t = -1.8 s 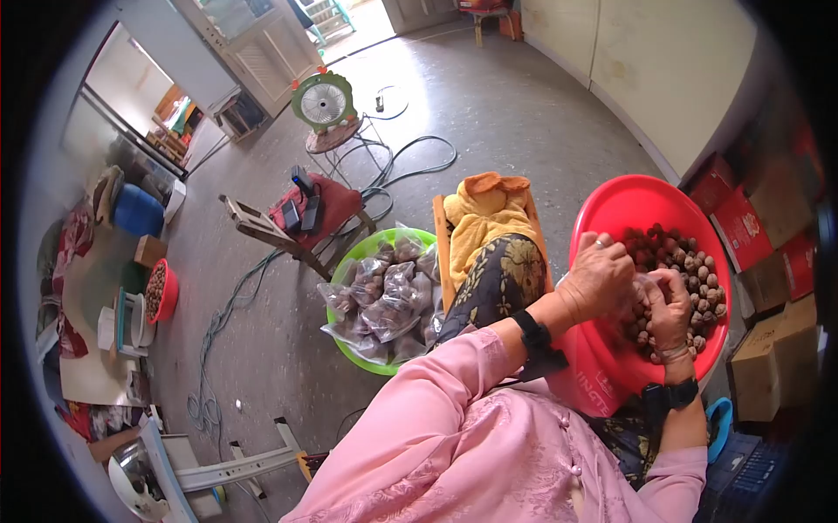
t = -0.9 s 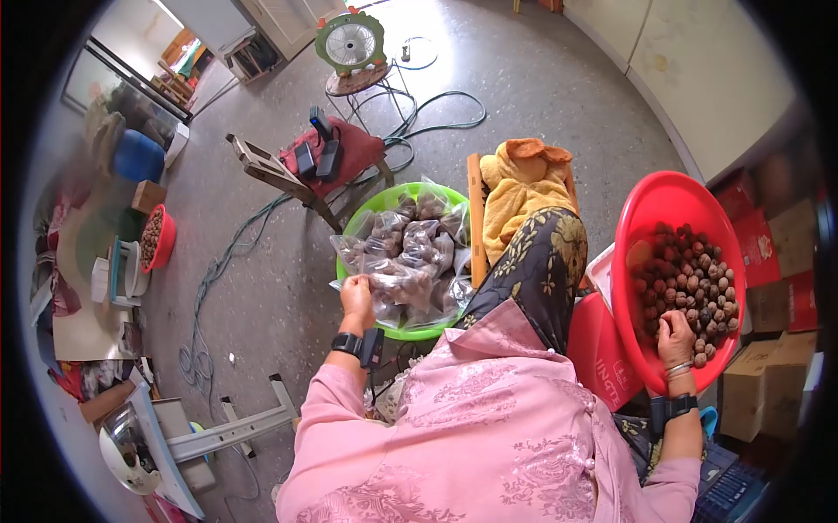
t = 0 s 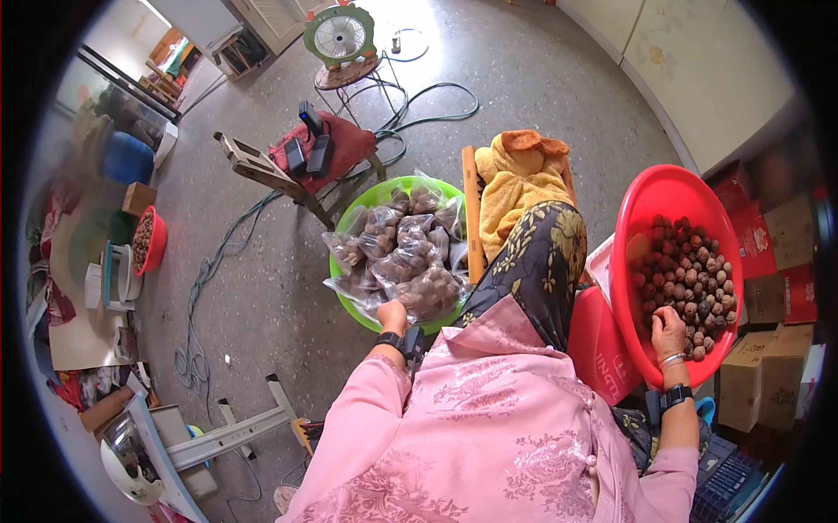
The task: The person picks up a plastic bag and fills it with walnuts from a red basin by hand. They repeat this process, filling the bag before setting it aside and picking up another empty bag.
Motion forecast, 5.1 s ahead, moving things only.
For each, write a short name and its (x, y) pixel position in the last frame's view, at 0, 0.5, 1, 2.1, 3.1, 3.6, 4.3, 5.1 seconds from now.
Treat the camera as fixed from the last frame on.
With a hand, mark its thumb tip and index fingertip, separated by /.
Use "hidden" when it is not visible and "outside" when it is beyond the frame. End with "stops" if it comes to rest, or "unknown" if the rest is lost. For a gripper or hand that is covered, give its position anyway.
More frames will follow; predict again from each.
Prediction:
left hand: (395, 302)/(401, 307) (390, 308)/(390, 310) (421, 299)/(415, 275) (442, 295)/(453, 271) (458, 230)/(461, 220) (652, 231)/(654, 227) (658, 259)/(662, 256) (661, 269)/(663, 267)
right hand: (657, 317)/(659, 314) (655, 318)/(657, 316) (654, 318)/(657, 316) (652, 321)/(654, 320) (684, 317)/(684, 315) (675, 325)/(673, 323) (745, 402)/(746, 402) (622, 496)/(633, 498)

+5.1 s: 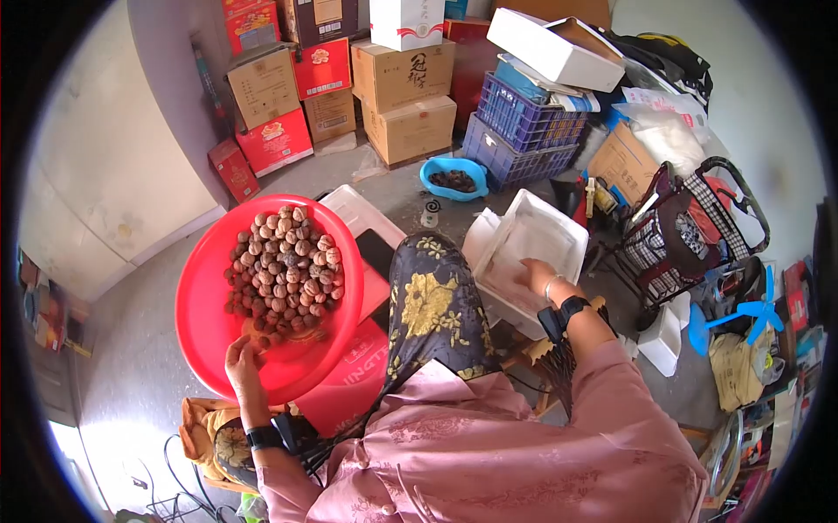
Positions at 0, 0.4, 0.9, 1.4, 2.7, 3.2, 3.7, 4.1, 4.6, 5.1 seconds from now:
stack of empty plastic bags: (526, 259) (526, 259) (526, 257) (524, 259) (440, 174) (199, 275) (233, 324) stops
left hand: (247, 343)/(248, 335) (245, 345)/(246, 335) (245, 345)/(246, 336) (245, 343)/(246, 335) (227, 354)/(223, 346) (224, 361)/(218, 354) (226, 363)/(219, 355) (230, 358)/(224, 350) (244, 342)/(246, 346) (247, 342)/(251, 345)
right hand: (516, 281)/(520, 260) (520, 278)/(525, 263) (529, 272)/(534, 264) (528, 275)/(533, 269) (448, 167)/(450, 171) (216, 269)/(215, 261) (271, 344)/(259, 342) (258, 348)/(260, 343) (251, 340)/(250, 338) (256, 339)/(260, 345)

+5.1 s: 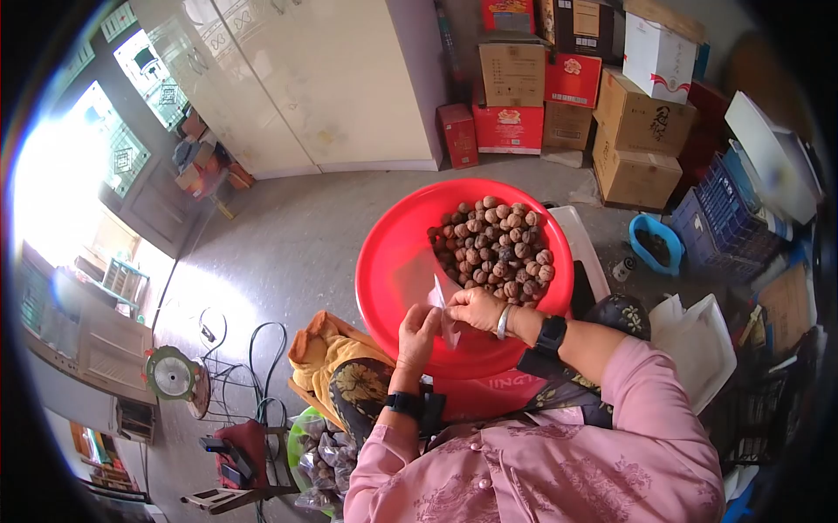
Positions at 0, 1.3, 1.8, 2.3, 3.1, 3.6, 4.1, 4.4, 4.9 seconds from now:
small clear plastic bag: (443, 311) (437, 302) (436, 304) (433, 307) (455, 329) stops
handful of walnuts: hidden hidden (474, 317) (486, 344) (499, 301) (470, 307) (461, 333) stops
left hand: (438, 309)/(438, 312) (418, 309)/(421, 303) (419, 314)/(417, 296) (420, 315)/(414, 293) (439, 324)/(446, 312) (437, 316)/(443, 303) stops
right hand: (445, 310)/(445, 316) (497, 333)/(491, 323) (493, 334)/(484, 332) (494, 348)/(487, 343) (510, 303)/(505, 300) (479, 311)/(459, 300) (491, 324)/(481, 325) (465, 317)/(454, 306) (497, 274)/(501, 272)

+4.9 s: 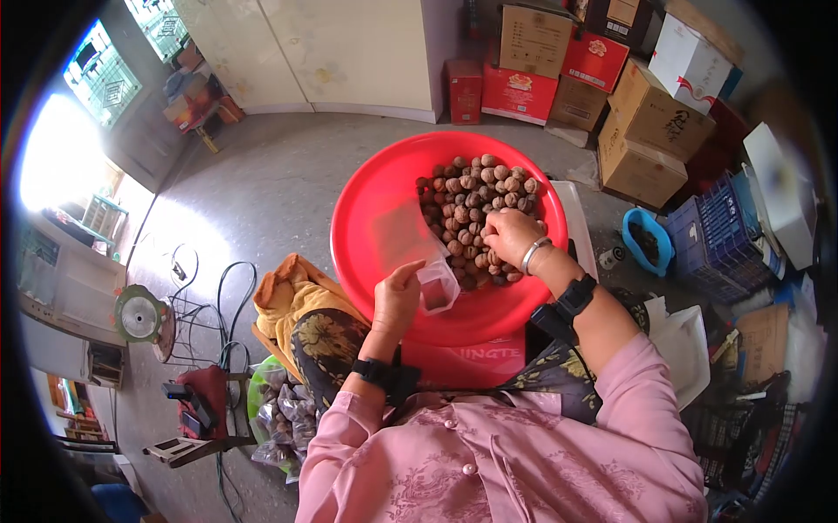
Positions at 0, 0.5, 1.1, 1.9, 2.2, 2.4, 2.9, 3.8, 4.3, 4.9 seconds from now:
handful of walnuts: hidden (483, 261) (472, 242) (456, 260) (475, 263) (456, 262) (434, 284) hidden hidden hidden
right hand: (486, 238)/(491, 236) (486, 259)/(494, 253) (474, 250)/(470, 233) (448, 267)/(448, 250) (462, 227)/(458, 252) (454, 248)/(452, 254) (439, 278)/(444, 272) (526, 243)/(528, 227) (507, 220)/(516, 223) (477, 285)/(467, 276)

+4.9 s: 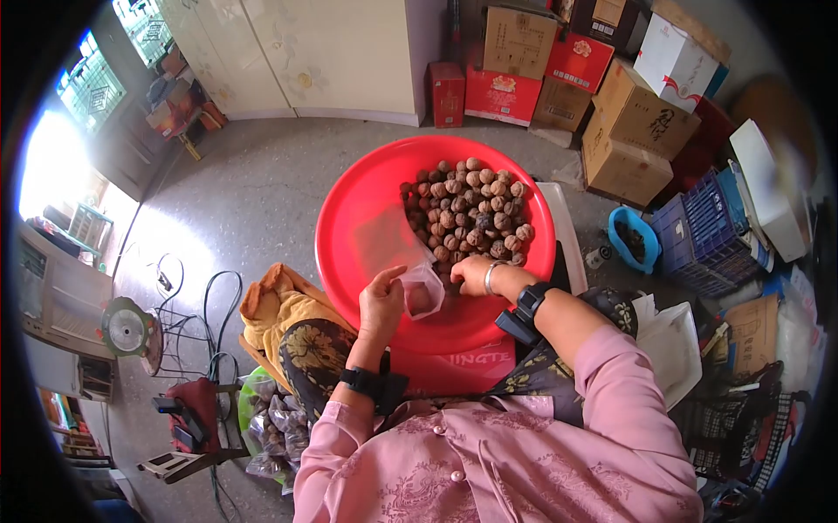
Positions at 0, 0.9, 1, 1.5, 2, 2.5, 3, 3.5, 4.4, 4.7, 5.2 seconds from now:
handful of walnuts: hidden hidden hidden hidden (466, 272) (451, 275) (459, 269) (439, 266) (418, 288) hidden hidden
right hand: (464, 290)/(455, 281) (448, 327)/(444, 319) (445, 328)/(447, 319) (449, 329)/(453, 317) (444, 249)/(441, 264) (433, 272)/(428, 261) (438, 250)/(443, 263) (427, 256)/(428, 268) (420, 281)/(427, 275) (446, 244)/(455, 231) (498, 226)/(498, 211)

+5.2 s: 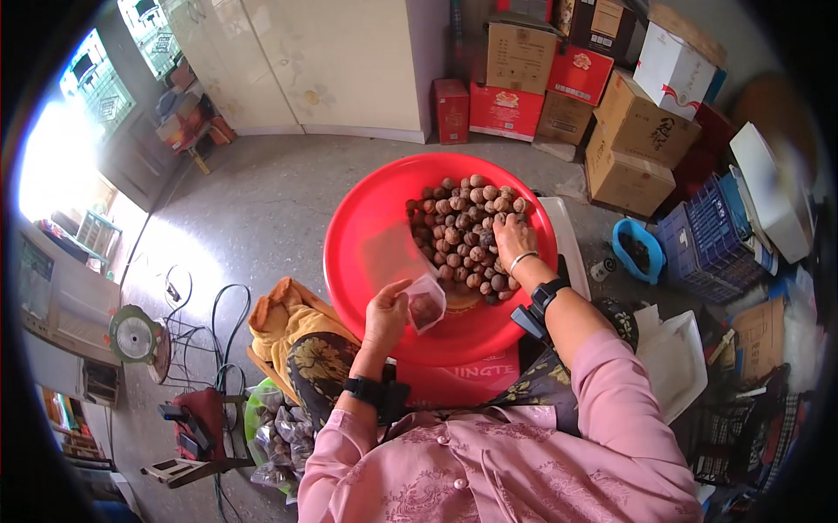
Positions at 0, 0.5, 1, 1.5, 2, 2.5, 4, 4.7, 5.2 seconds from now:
handful of walnuts: hidden hidden hidden (461, 245) (440, 262) (443, 275) hidden hidden hidden
handful of walnuts: hidden hidden hidden hidden hidden hidden (498, 246) (435, 268) (430, 305)
right hand: (501, 241)/(501, 227) (491, 240)/(492, 226) (489, 239)/(487, 227) (453, 246)/(458, 237) (433, 265)/(441, 268) (433, 285)/(433, 273) (498, 246)/(503, 242) (440, 278)/(434, 266) (440, 281)/(441, 272)

